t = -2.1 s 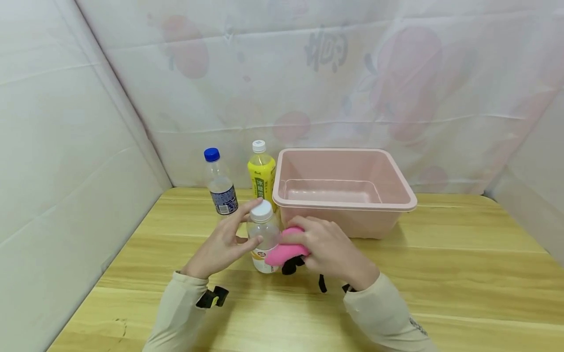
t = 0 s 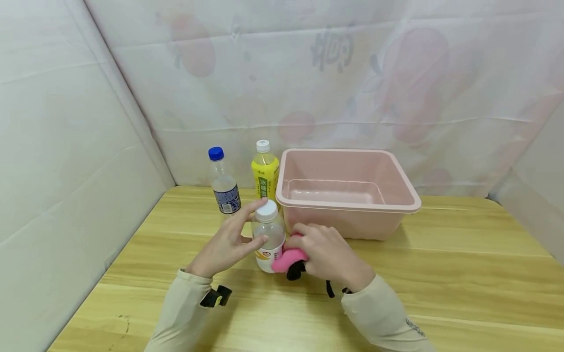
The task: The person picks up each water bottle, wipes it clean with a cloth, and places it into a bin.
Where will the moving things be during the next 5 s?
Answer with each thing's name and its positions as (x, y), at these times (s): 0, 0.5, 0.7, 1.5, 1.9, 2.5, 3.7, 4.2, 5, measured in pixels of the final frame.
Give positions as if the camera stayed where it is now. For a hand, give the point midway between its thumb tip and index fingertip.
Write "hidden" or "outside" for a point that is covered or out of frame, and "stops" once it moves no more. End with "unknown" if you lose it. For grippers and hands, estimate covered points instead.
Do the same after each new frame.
pink and black cloth: (291, 260) (291, 219) (291, 219) (293, 255) (289, 267) (288, 233) (292, 263) (290, 268) (309, 228)
right hand: (304, 255) (301, 219) (300, 218) (312, 257) (310, 267) (302, 225) (311, 263) (313, 268) (327, 230)

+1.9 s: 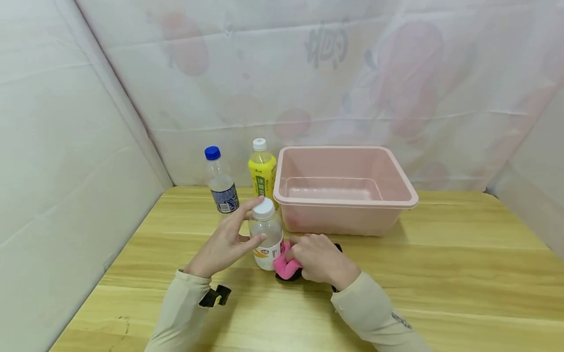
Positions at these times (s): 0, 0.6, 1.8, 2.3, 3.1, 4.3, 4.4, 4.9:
pink and black cloth: (287, 265) (286, 231) (290, 262) (289, 266) (306, 226) (287, 267) (286, 266) (289, 260)
right hand: (308, 265) (299, 223) (310, 260) (312, 266) (325, 228) (307, 265) (306, 267) (304, 255)

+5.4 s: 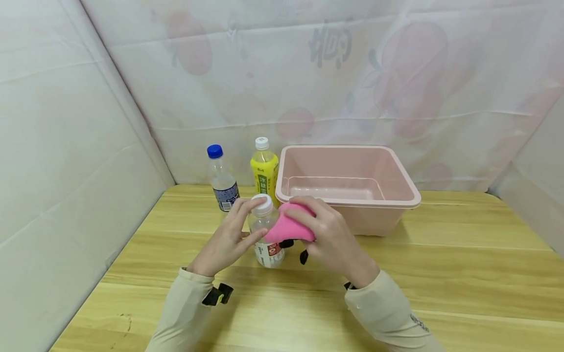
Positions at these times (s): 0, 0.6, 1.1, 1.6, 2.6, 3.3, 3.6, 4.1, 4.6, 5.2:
pink and black cloth: (290, 226) (289, 220) (293, 245) (290, 263) (290, 218) (292, 249) (287, 266) (291, 252) (290, 221) (289, 218)
right hand: (303, 221) (306, 220) (310, 248) (307, 260) (304, 215) (310, 252) (307, 265) (303, 244) (303, 218) (306, 220)

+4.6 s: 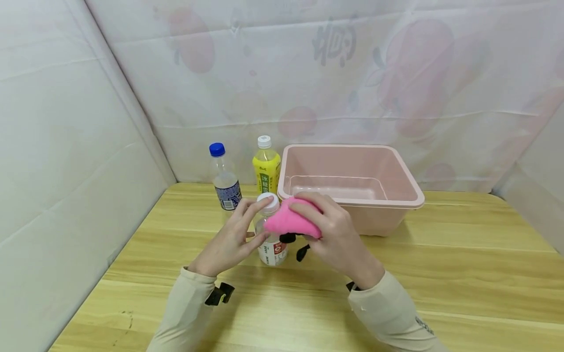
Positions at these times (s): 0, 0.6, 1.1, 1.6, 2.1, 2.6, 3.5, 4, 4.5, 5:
pink and black cloth: (293, 220) (292, 217) (293, 255) (292, 257) (294, 226) (292, 214) (293, 256) (293, 255) (293, 226) (294, 218)
right hand: (306, 217) (308, 220) (313, 255) (311, 255) (308, 221) (307, 212) (312, 256) (307, 252) (308, 222) (311, 217)

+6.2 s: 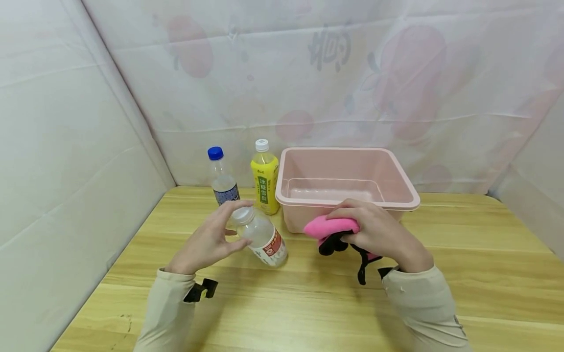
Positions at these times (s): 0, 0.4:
clear bottle with white cap and white-red label: (261, 237) (252, 228)
left hand: (257, 224) (231, 233)

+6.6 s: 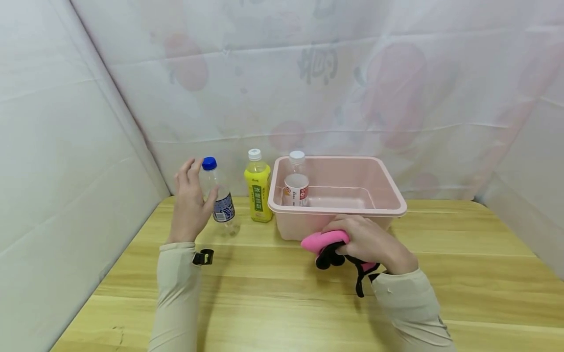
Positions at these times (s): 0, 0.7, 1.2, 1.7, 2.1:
clear bottle with blue cap and blue label: (220, 197) (221, 196) (221, 196) (223, 201) (233, 211)

